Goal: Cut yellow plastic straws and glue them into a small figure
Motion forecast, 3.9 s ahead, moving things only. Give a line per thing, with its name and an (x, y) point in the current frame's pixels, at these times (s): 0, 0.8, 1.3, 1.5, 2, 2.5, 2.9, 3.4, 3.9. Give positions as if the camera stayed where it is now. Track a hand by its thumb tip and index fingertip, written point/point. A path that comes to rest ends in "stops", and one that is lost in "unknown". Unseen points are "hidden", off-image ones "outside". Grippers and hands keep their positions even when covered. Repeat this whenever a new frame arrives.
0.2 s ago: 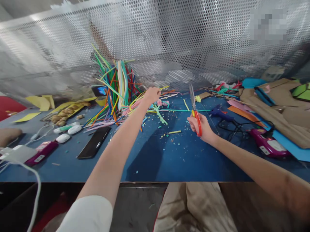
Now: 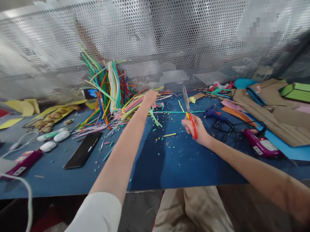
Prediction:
red and yellow scissors: (189, 115) (186, 115) (196, 113) (193, 115) (190, 117) (186, 120) (185, 120) (183, 122) (181, 124)
long yellow straw: hidden (154, 95) (167, 113) (163, 123) (171, 128) (173, 130) (176, 131) stops
left hand: (158, 98)/(158, 97) (162, 94)/(162, 93) (173, 114)/(174, 110) (172, 123)/(173, 119) (175, 128)/(176, 123) (174, 131)/(178, 120) (175, 131)/(181, 119) (174, 131)/(179, 118) (174, 131)/(178, 116)
right hand: (182, 121)/(187, 123) (181, 124)/(185, 124) (180, 122)/(189, 119) (177, 127)/(184, 122) (177, 128)/(186, 123) (175, 133)/(182, 125) stops

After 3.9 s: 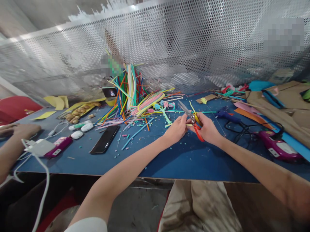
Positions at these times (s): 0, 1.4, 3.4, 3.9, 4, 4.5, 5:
red and yellow scissors: (193, 121) (220, 103) (195, 119) stops
long yellow straw: (188, 125) (194, 110) (191, 109) (191, 108) (191, 108) (195, 107) (200, 109)
left hand: (186, 127)/(191, 113) (180, 116)/(180, 115) (176, 115)/(177, 115) (176, 114)/(176, 115) (176, 114)/(176, 115) (177, 114)/(178, 114) (187, 121)/(188, 121)
right hand: (188, 128)/(192, 123) (209, 106)/(211, 109) unknown

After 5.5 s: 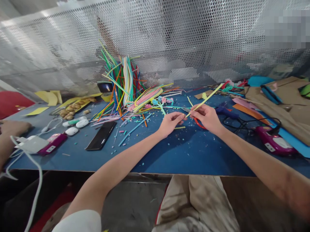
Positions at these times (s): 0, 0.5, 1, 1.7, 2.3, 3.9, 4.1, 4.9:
red and yellow scissors: (197, 120) (197, 120) (197, 120) (196, 116) (199, 110) (192, 123) stops
long yellow straw: (204, 101) (199, 100) (181, 94) (169, 93) (171, 86) (192, 93) (193, 93) (189, 109)
left hand: (185, 117)/(186, 117) (188, 120)/(189, 120) (183, 114)/(183, 114) (176, 108)/(178, 109) (173, 107)/(174, 107) (181, 113)/(179, 118) (181, 113)/(179, 118) (179, 111)/(179, 115)
right hand: (192, 113)/(192, 111) (189, 116)/(190, 112) (199, 118)/(198, 111) (202, 120)/(202, 113) (195, 116)/(200, 116) (192, 130)/(196, 125) unknown

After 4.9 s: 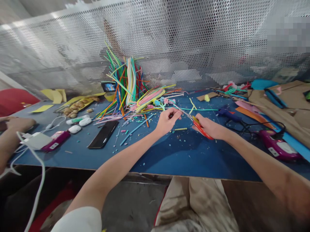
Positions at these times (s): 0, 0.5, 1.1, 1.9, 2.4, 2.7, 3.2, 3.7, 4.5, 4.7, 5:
red and yellow scissors: (196, 122) (195, 115) (195, 115) (204, 107) (203, 109) (203, 108) (209, 108) (207, 108) (207, 108) (205, 108) (201, 114)
long yellow straw: (191, 111) (191, 111) (189, 115) (199, 107) (197, 108) (196, 109) (198, 105) (198, 106) (198, 106) (192, 103) (177, 94)
left hand: (181, 112)/(181, 116) (177, 109)/(179, 113) (180, 112)/(181, 115) (181, 121)/(183, 118) (183, 119)/(184, 119) (188, 118)/(189, 119) (189, 120)/(190, 121) (189, 120)/(190, 121) (190, 122)/(191, 123) (188, 119)/(188, 120) (179, 110)/(179, 111)
right hand: (193, 127)/(198, 125) (191, 123)/(199, 115) (196, 123)/(200, 117) (194, 116)/(200, 114) (192, 115)/(198, 114) (191, 118)/(196, 117) (192, 116)/(196, 115) (191, 117)/(197, 115) (192, 116)/(197, 115) (193, 115)/(198, 114) (194, 117)/(203, 117)

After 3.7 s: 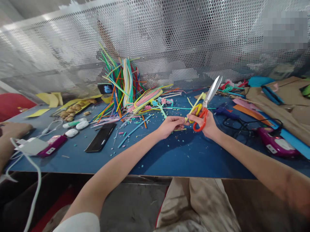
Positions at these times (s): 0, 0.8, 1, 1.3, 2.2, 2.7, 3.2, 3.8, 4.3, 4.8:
red and yellow scissors: (204, 107) (204, 107) (203, 107) (199, 113) (197, 123) (195, 127) (199, 113) stops
long yellow straw: (195, 106) (195, 106) (189, 103) (174, 94) (187, 99) (188, 100) (193, 113) stops
left hand: (187, 120)/(188, 121) (188, 122)/(188, 123) (185, 119)/(186, 120) (176, 110)/(177, 111) (179, 114)/(180, 116) (180, 115)/(180, 117) (185, 117)/(185, 120) (189, 123)/(187, 127) (187, 127)/(189, 118) (189, 127)/(188, 117)
right hand: (189, 116)/(194, 115) (189, 116)/(194, 114) (190, 114)/(195, 114) (192, 117)/(201, 116) (189, 127)/(195, 126) (191, 131)/(195, 126) (190, 118)/(196, 115) (188, 120)/(194, 116) stops

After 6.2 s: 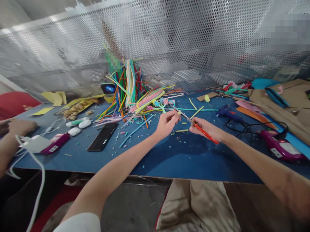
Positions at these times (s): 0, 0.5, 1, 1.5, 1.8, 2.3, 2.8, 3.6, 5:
red and yellow scissors: (198, 127) (198, 128) (201, 112) (195, 117) (196, 115) (198, 114) (200, 113) (220, 104) (213, 108)
long yellow straw: (197, 113) (197, 113) (197, 113) hidden hidden hidden hidden (203, 108) (198, 112)
left hand: (180, 115)/(179, 122) (181, 115)/(179, 123) (182, 119)/(181, 119) (182, 120)/(182, 120) (180, 121)/(180, 121) (178, 118)/(179, 119) (181, 120)/(180, 123) (182, 119)/(184, 118) (187, 120)/(188, 123)
right hand: (188, 132)/(195, 128) (190, 133)/(196, 131) (198, 117)/(205, 115) (196, 120)/(196, 114) (201, 118)/(199, 113) (203, 117)/(202, 112) (206, 119)/(205, 114) (204, 108)/(210, 109) (197, 115)/(201, 112)

